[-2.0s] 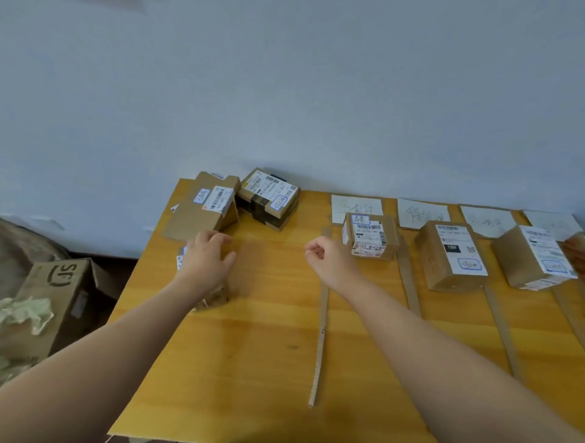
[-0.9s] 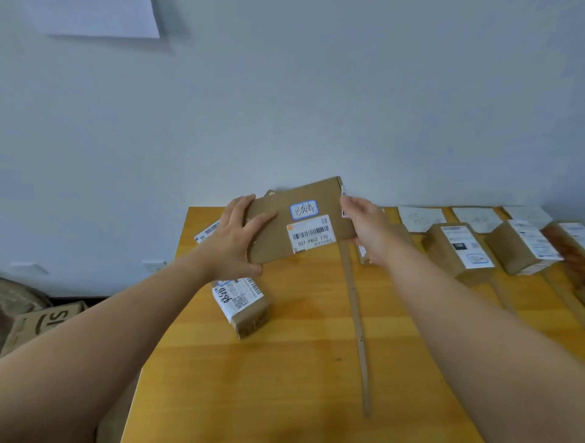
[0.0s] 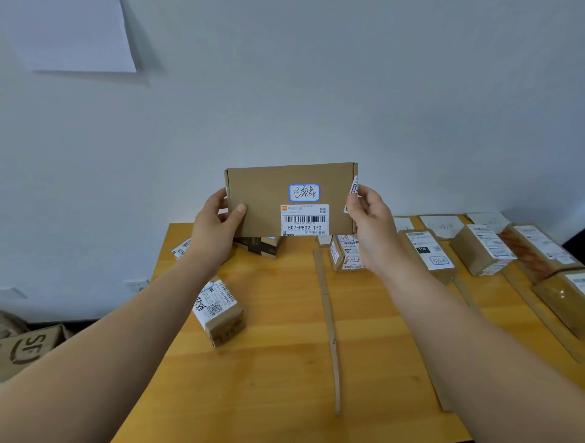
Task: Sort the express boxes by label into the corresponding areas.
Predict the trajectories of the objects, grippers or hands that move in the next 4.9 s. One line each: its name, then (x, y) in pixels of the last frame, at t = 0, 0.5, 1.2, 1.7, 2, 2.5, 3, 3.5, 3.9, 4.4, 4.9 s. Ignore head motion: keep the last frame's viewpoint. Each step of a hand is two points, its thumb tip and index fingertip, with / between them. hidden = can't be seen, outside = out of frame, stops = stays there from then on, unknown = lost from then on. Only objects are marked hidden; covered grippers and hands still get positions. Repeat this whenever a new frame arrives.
flat brown cardboard mailer box: (292, 200) (325, 208) (477, 281) (513, 284) (511, 283) (551, 336) outside outside outside outside outside
yellow-taped box with 15H label: (564, 298) (564, 298) (564, 298) (564, 298) (564, 298) (564, 298) (564, 298) (560, 296) (550, 297) stops
left hand: (239, 201)/(228, 186) (279, 206)/(275, 202) (423, 266)/(410, 268) (454, 269)/(440, 269) (464, 257)/(452, 264) (506, 312)/(501, 318) (560, 339)/(551, 348) outside outside/(571, 302) (552, 341)/(556, 326) (553, 340)/(557, 324)
right hand: (349, 196)/(346, 187) (381, 207)/(378, 198) (521, 286)/(510, 275) (550, 275)/(543, 276) (539, 274)/(531, 279) (579, 327)/(570, 329) outside outside outside outside outside

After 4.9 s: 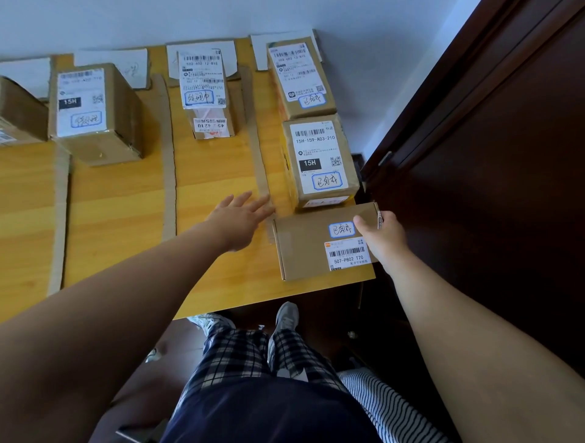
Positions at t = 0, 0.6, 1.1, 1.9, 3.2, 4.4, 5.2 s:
left hand: (251, 222)/(274, 200) (249, 216)/(263, 194) (145, 176)/(150, 139) outside outside outside outside
right hand: (355, 216)/(368, 217) (367, 204)/(385, 197) (299, 145)/(306, 124) outside outside outside outside

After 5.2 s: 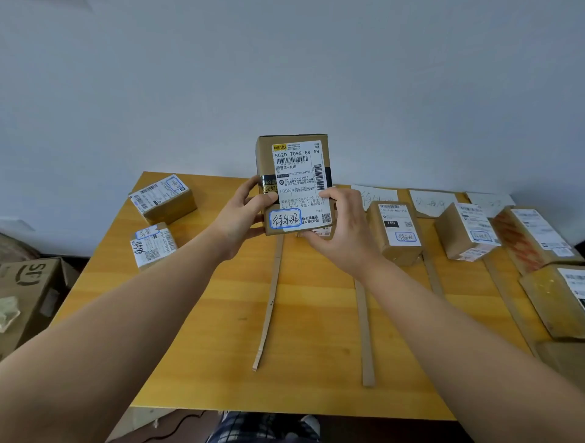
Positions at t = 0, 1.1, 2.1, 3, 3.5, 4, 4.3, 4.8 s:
box with black tape: (294, 184) (404, 288) (406, 284) (411, 287) stops
small box with QR label and handwritten number: (154, 247) (154, 247) (154, 247) (154, 247) (156, 253) (186, 264) (193, 268) (195, 215)
left hand: (276, 195)/(266, 177) (359, 271)/(351, 273) (360, 269)/(353, 268) (186, 233)/(192, 231) (150, 246)/(135, 223) (180, 269)/(174, 231) (179, 257)/(185, 259) (166, 202)/(181, 199)
right hand: (303, 230)/(322, 193) (414, 271)/(421, 275) (422, 269)/(432, 277) (266, 244)/(273, 227) (212, 252)/(221, 239) (205, 255)/(221, 251) (194, 257)/(205, 262) (181, 215)/(211, 203)

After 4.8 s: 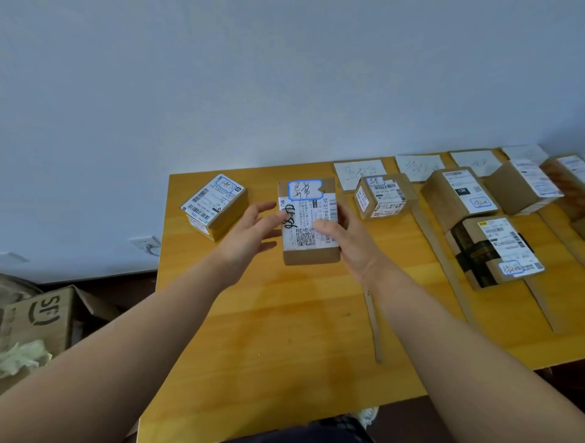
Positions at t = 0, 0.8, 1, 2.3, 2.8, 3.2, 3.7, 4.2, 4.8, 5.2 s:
small box with QR label and handwritten number: (309, 221) (324, 214) (339, 228) (403, 240) stops
small yellow-taped box with full-face label: (215, 206) (215, 206) (215, 206) (215, 206) (215, 206) (215, 206) (222, 204) (263, 216) (347, 170) (357, 179)
left hand: (288, 214)/(282, 205) (279, 206)/(276, 196) (294, 214)/(288, 206) (360, 223)/(350, 221) (354, 218)/(345, 217) (291, 202)/(281, 196) (233, 217)/(210, 180) (247, 232)/(262, 178) (327, 159)/(307, 140) (347, 177)/(324, 158)
right hand: (308, 225)/(313, 203) (324, 222)/(328, 197) (339, 234)/(351, 209) (408, 231)/(413, 225) (416, 214)/(425, 206) (331, 199)/(330, 185) (278, 198)/(279, 190) (297, 181)/(301, 189) (368, 185)/(360, 187) (378, 193)/(368, 196)

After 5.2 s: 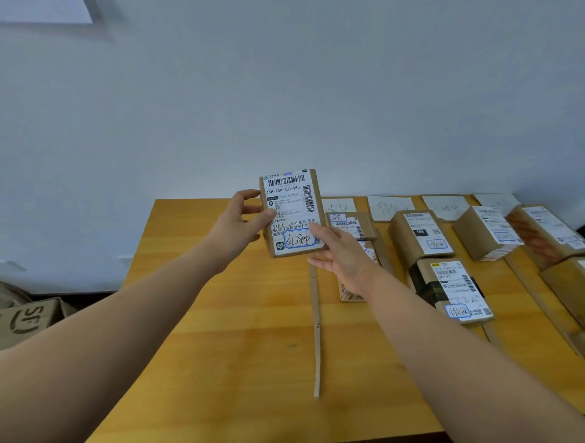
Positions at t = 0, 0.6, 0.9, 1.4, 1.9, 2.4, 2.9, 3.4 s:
small yellow-taped box with full-face label: (292, 212) (336, 225) (363, 216) (409, 234) (527, 250) (526, 281) (520, 287) (512, 279)
left hand: (274, 209)/(262, 192) (318, 220)/(304, 202) (347, 210)/(329, 192) (386, 218)/(378, 216) (467, 254)/(455, 246) (488, 263)/(479, 255) (500, 274)/(486, 264) (506, 270)/(493, 261)
right hand: (306, 226)/(306, 228) (353, 240)/(345, 243) (379, 228)/(376, 227) (426, 222)/(421, 226) (544, 236)/(536, 240) (539, 269)/(532, 272) (534, 275)/(530, 279) (527, 265)/(525, 270)

